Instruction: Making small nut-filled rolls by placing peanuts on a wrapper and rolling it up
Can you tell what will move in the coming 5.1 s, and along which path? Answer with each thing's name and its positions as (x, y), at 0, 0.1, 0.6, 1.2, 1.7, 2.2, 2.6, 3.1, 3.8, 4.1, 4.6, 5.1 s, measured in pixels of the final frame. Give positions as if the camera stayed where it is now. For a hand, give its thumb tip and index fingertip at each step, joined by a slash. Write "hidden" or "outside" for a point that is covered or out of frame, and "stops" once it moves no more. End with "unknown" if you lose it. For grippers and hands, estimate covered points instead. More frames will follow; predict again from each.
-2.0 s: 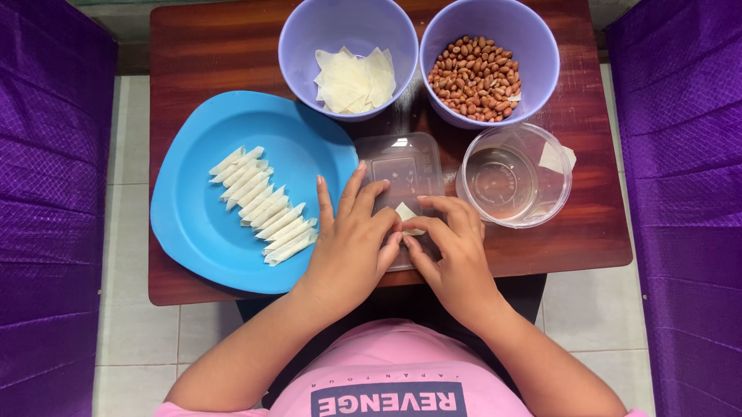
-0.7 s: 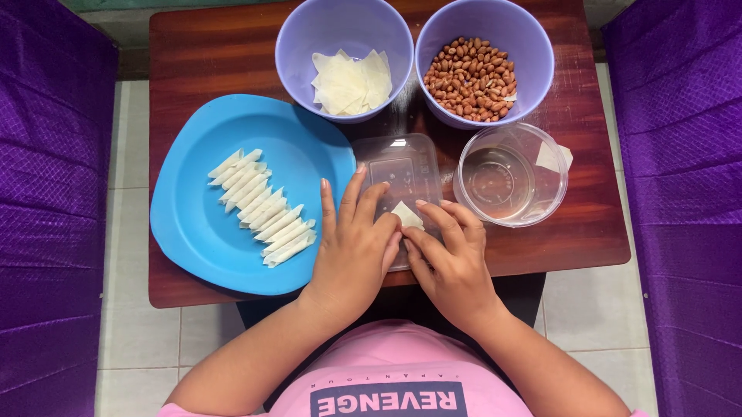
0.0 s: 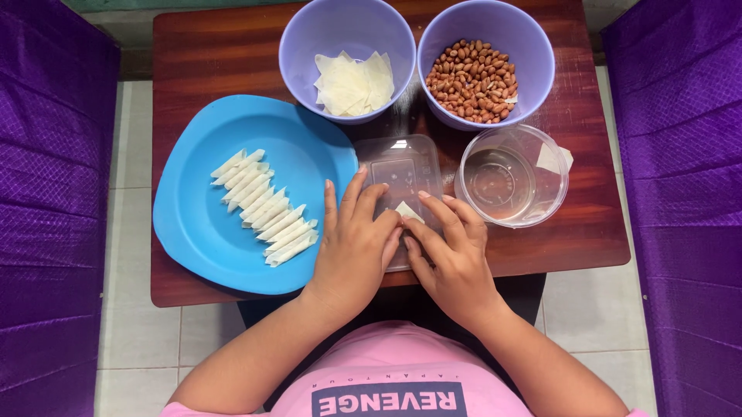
small white peanut-filled wrapper roll: (407, 218) (407, 217) (404, 217) (398, 222) (393, 230) (402, 233) (401, 232) (401, 233) (392, 231) (399, 230) stops
left hand: (398, 232)/(392, 224) (398, 231)/(392, 223) (399, 232)/(398, 224) (392, 233)/(388, 228) (399, 249)/(398, 238) (398, 249)/(399, 244) (396, 250)/(399, 245) (397, 249)/(400, 244) (394, 250)/(399, 237) stops
right hand: (412, 236)/(405, 218) (411, 238)/(406, 222) (409, 235)/(405, 217) (404, 234)/(401, 226) (404, 243)/(400, 233) (494, 228)/(503, 209) (501, 227)/(500, 225) (501, 229)/(488, 217) (419, 242)/(400, 224) (456, 234)/(443, 213) (496, 230)/(487, 221) (453, 248)/(437, 230)

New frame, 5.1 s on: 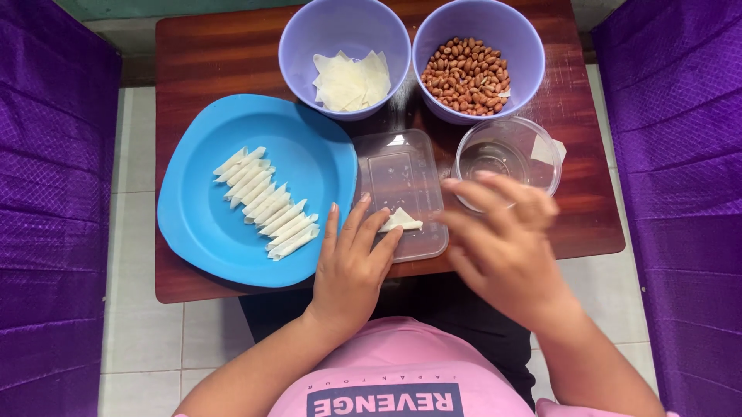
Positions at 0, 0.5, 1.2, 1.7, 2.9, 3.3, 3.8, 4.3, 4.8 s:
right hand: (452, 237)/(437, 219) (417, 230)/(401, 212) (449, 222)/(440, 197) (482, 214)/(497, 219) (408, 234)/(404, 222) (405, 230)/(407, 225) (405, 245)/(407, 240) (405, 239)/(404, 234) (405, 233)/(403, 226)

